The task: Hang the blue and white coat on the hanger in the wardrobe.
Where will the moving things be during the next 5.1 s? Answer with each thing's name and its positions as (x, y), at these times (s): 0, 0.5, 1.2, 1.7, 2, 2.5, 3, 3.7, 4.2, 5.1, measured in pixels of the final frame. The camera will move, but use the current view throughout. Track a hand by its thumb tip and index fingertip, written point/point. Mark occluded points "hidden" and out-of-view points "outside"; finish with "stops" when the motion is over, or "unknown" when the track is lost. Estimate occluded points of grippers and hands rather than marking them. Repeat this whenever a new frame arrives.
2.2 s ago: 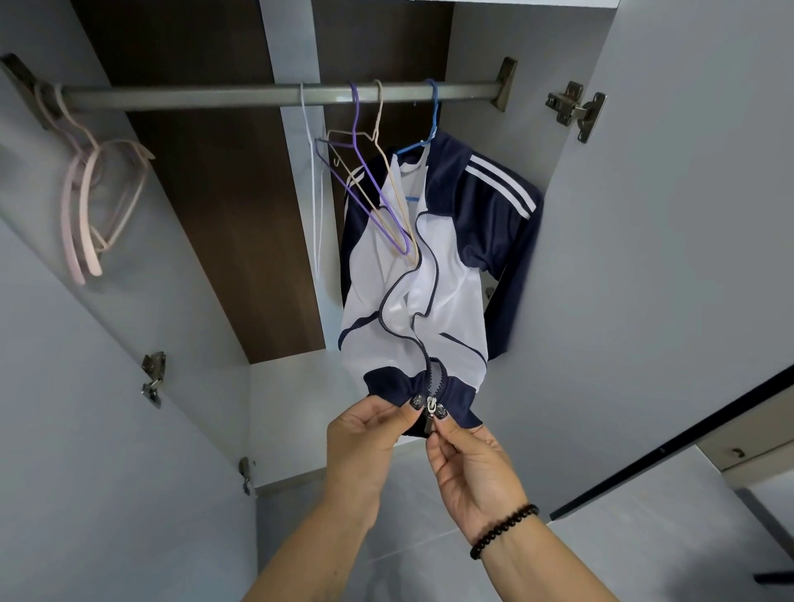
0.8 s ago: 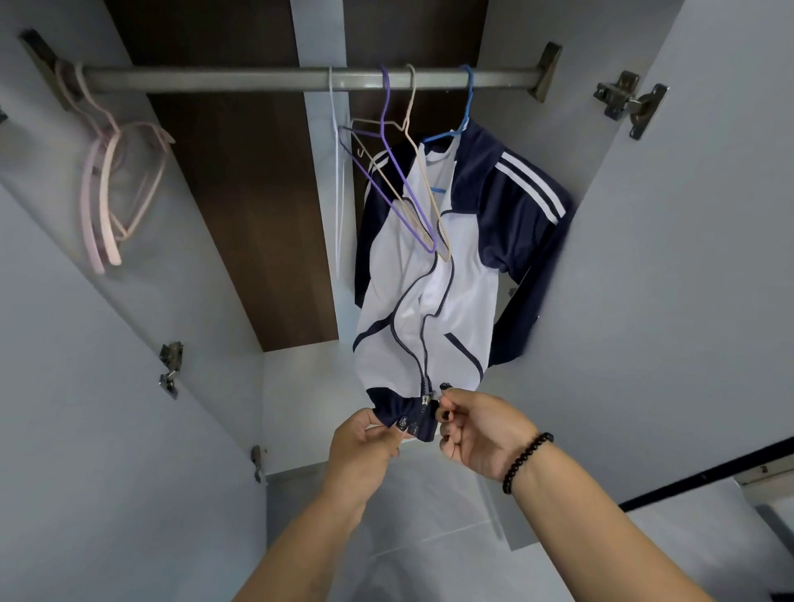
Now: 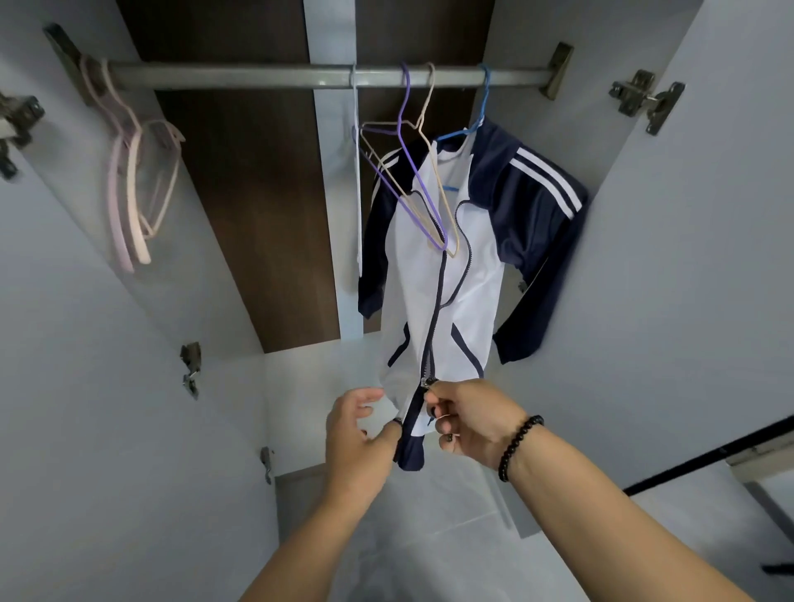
blue and white jacket: (457, 271) (456, 271) (471, 248) (491, 245) (486, 239) (494, 230) (484, 234) (474, 232) (465, 226) (469, 229)
peach hanger: (419, 171) (419, 171) (419, 171) (419, 171) (419, 171) (444, 183) (413, 179) (396, 169) stops
left hand: (394, 422)/(387, 394) (404, 398)/(405, 390) (387, 355)/(388, 345) (493, 289)/(501, 280) (473, 302)/(476, 301) (490, 188)/(499, 181) (463, 237)/(473, 237) (452, 249)/(441, 246) (450, 223)/(438, 225) (418, 241)/(423, 243)
right hand: (427, 396)/(427, 404) (442, 381)/(461, 377) (473, 279)/(492, 273) (508, 261)/(525, 261) (512, 246)/(527, 245) (518, 242)/(533, 242) (498, 245)/(507, 243) (471, 206)/(480, 202) (453, 200)/(461, 196) (451, 217)/(448, 217)

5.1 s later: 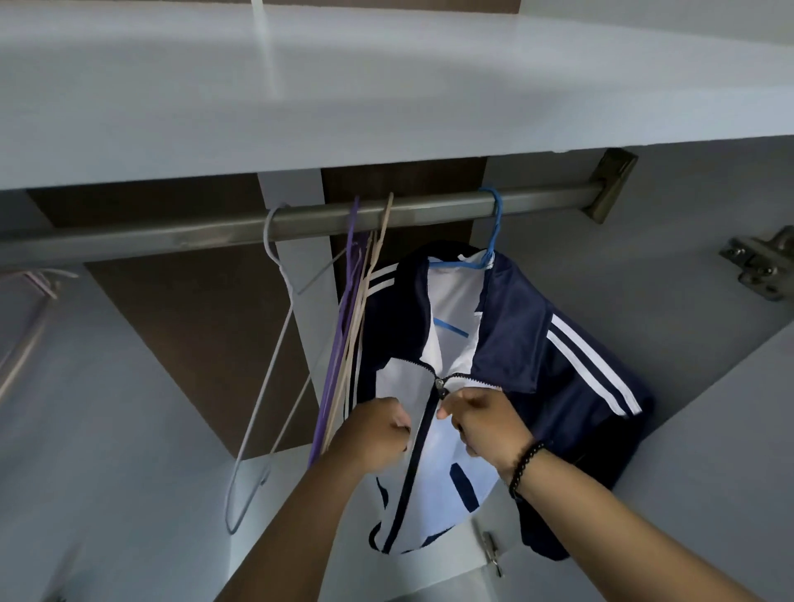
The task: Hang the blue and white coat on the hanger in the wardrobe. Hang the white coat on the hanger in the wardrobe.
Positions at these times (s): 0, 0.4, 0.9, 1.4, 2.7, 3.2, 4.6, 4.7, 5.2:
blue and white jacket: (478, 391) (485, 396) (475, 389) (474, 414) (485, 388) stops
blue hanger: (484, 262) (484, 262) (479, 258) (478, 273) (535, 262) (535, 262) (535, 262) hidden hidden
left hand: (399, 431)/(408, 430) (428, 327)/(445, 318) (469, 272)/(462, 261) (478, 276)/(474, 264) (568, 574)/(578, 550) outside unknown
right hand: (449, 411)/(443, 423) (540, 320)/(549, 300) (503, 321)/(511, 341) (519, 393)/(523, 380) (647, 559)/(627, 521) outside unknown

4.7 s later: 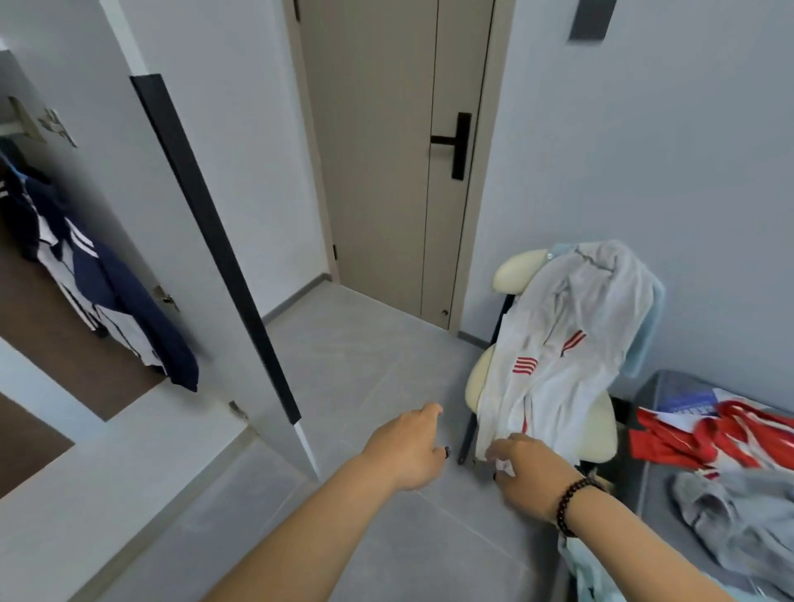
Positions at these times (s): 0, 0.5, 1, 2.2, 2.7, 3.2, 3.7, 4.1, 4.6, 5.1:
white jacket with red stripes: (564, 348) (564, 348) (564, 348) (567, 333) (560, 344) (552, 340) (520, 339) (444, 346) (303, 404) (264, 402)
left hand: (444, 441)/(439, 404) (561, 465)/(553, 444) (583, 438)/(582, 428) (548, 280)/(541, 278) (526, 288)/(514, 289) (547, 282)/(527, 278) (498, 294)/(498, 297) (416, 298)/(421, 318) (251, 258)/(262, 257) (123, 276)/(150, 277)
right hand: (496, 467)/(482, 454) (612, 502)/(601, 493) (629, 485)/(625, 479) (569, 266)/(566, 263) (575, 259)/(573, 255) (559, 246)/(560, 249) (511, 237)/(509, 241) (440, 239)/(436, 244) (327, 304)/(322, 282) (222, 315)/(189, 275)

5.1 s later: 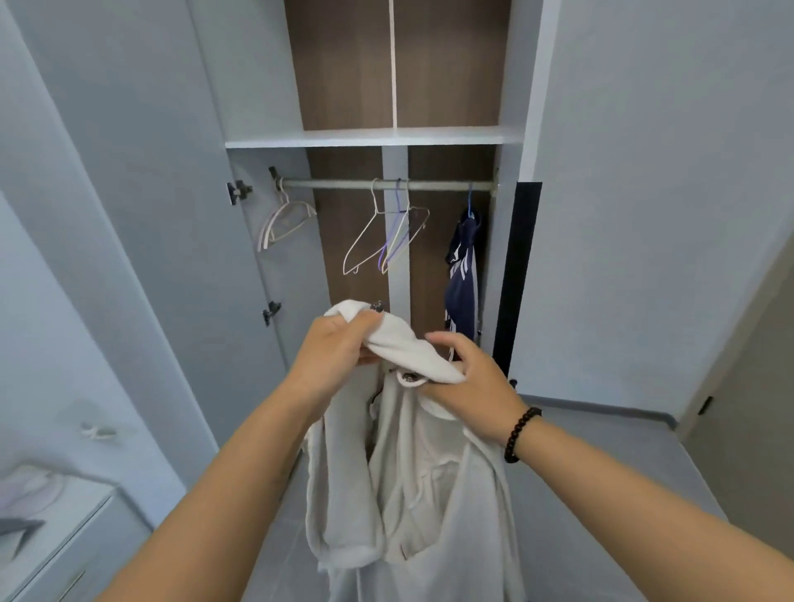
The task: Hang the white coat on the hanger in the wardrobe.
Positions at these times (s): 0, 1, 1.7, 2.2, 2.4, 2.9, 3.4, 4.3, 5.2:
white jacket with red stripes: (409, 472) (327, 350) (313, 358) (340, 314) (352, 300) (368, 292) (368, 269) (351, 244) (330, 323)
peach hanger: (407, 233) (407, 233) (407, 233) (407, 233) (407, 233) (407, 233) (405, 221) (429, 218) (391, 286)
left hand: (376, 316)/(392, 326) (322, 384)/(333, 350) (243, 321)/(244, 323) (324, 268)/(328, 269) (353, 273)/(353, 278) (334, 275)/(331, 270) (361, 251)/(358, 246) (359, 229)/(354, 214) (320, 272)/(315, 275)
right hand: (411, 384)/(420, 340) (355, 259)/(339, 247) (380, 256)/(384, 244) (348, 300)/(358, 303) (372, 275)/(382, 281) (388, 259)/(405, 266) (383, 227)/(390, 235) (411, 220)/(408, 214) (419, 270)/(408, 273)

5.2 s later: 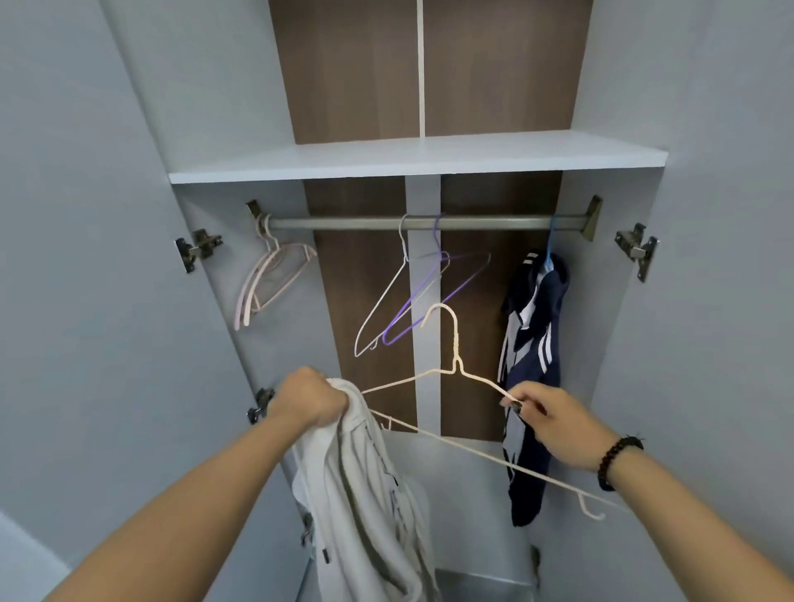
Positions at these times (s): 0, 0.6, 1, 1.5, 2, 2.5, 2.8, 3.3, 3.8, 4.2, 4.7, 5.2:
white jacket with red stripes: (360, 503) (268, 506) (223, 481) (245, 469) (289, 457) (294, 446) (285, 451) (233, 438) (197, 436) (286, 456) (349, 456) (364, 443)
peach hanger: (457, 410) (367, 417) (328, 430) (339, 404) (331, 417) (344, 402) (331, 386) (284, 344) (224, 343) (274, 355) (306, 378) (361, 390)
left hand: (336, 399)/(327, 402) (228, 403)/(227, 415) (198, 381)/(193, 390) (219, 372)/(219, 373) (309, 369)/(294, 370) (329, 353)/(312, 338) (317, 340)/(315, 331) (265, 311)/(254, 308) (209, 309)/(194, 309) (254, 322)/(252, 319) (295, 356)/(299, 348) (349, 369)/(353, 359)
right hand: (521, 402)/(501, 411) (433, 414)/(414, 426) (396, 414)/(375, 428) (402, 393)/(382, 403) (397, 413)/(390, 433) (402, 403)/(386, 413) (426, 378)/(424, 365) (345, 421)/(347, 394) (284, 439)/(286, 436) (436, 444)/(425, 442) (504, 390)/(495, 397) (452, 342)/(439, 337)

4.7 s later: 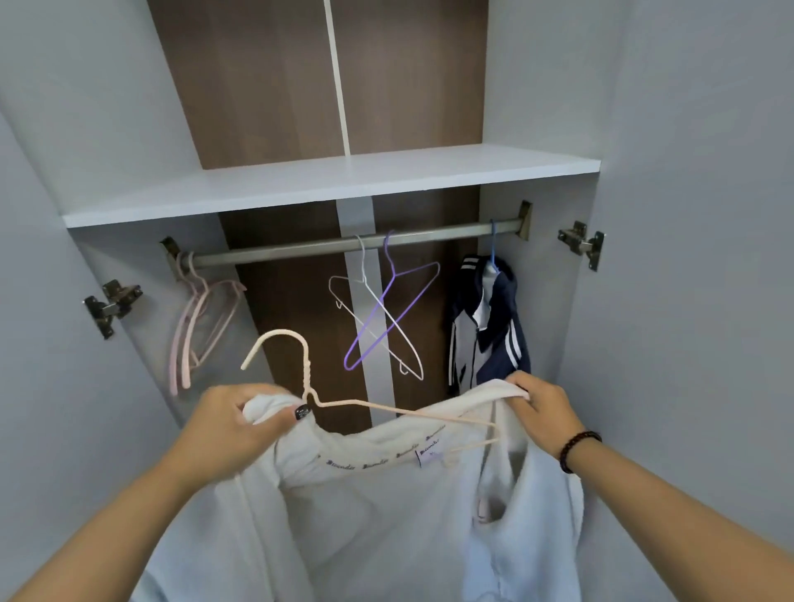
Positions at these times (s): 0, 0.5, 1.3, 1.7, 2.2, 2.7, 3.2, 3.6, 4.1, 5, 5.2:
white jacket with red stripes: (385, 509) (405, 490) (386, 464) (396, 438) (388, 452) (451, 433) (557, 431) (513, 381) (468, 333) (459, 351) (457, 349)
peach hanger: (316, 434) (378, 431) (368, 401) (386, 383) (399, 393) (481, 384) (537, 372) (519, 328) (474, 269) (457, 287) (456, 286)
left hand: (299, 412)/(307, 402) (365, 412)/(369, 400) (350, 392)/(348, 374) (354, 364)/(358, 352) (388, 357)/(393, 357) (455, 364)/(450, 349) (497, 372)/(483, 379) (504, 344)/(496, 339) (437, 305)/(437, 318) (460, 349)/(446, 335) (479, 358)/(456, 358)
right hand: (508, 393)/(504, 402) (463, 357)/(450, 355) (427, 390)/(418, 367) (446, 374)/(448, 355) (417, 372)/(440, 376) (508, 370)/(502, 376) (577, 350)/(566, 355) (547, 312)/(537, 320) (493, 256)/(485, 261) (471, 273)/(478, 280) (472, 278)/(477, 279)

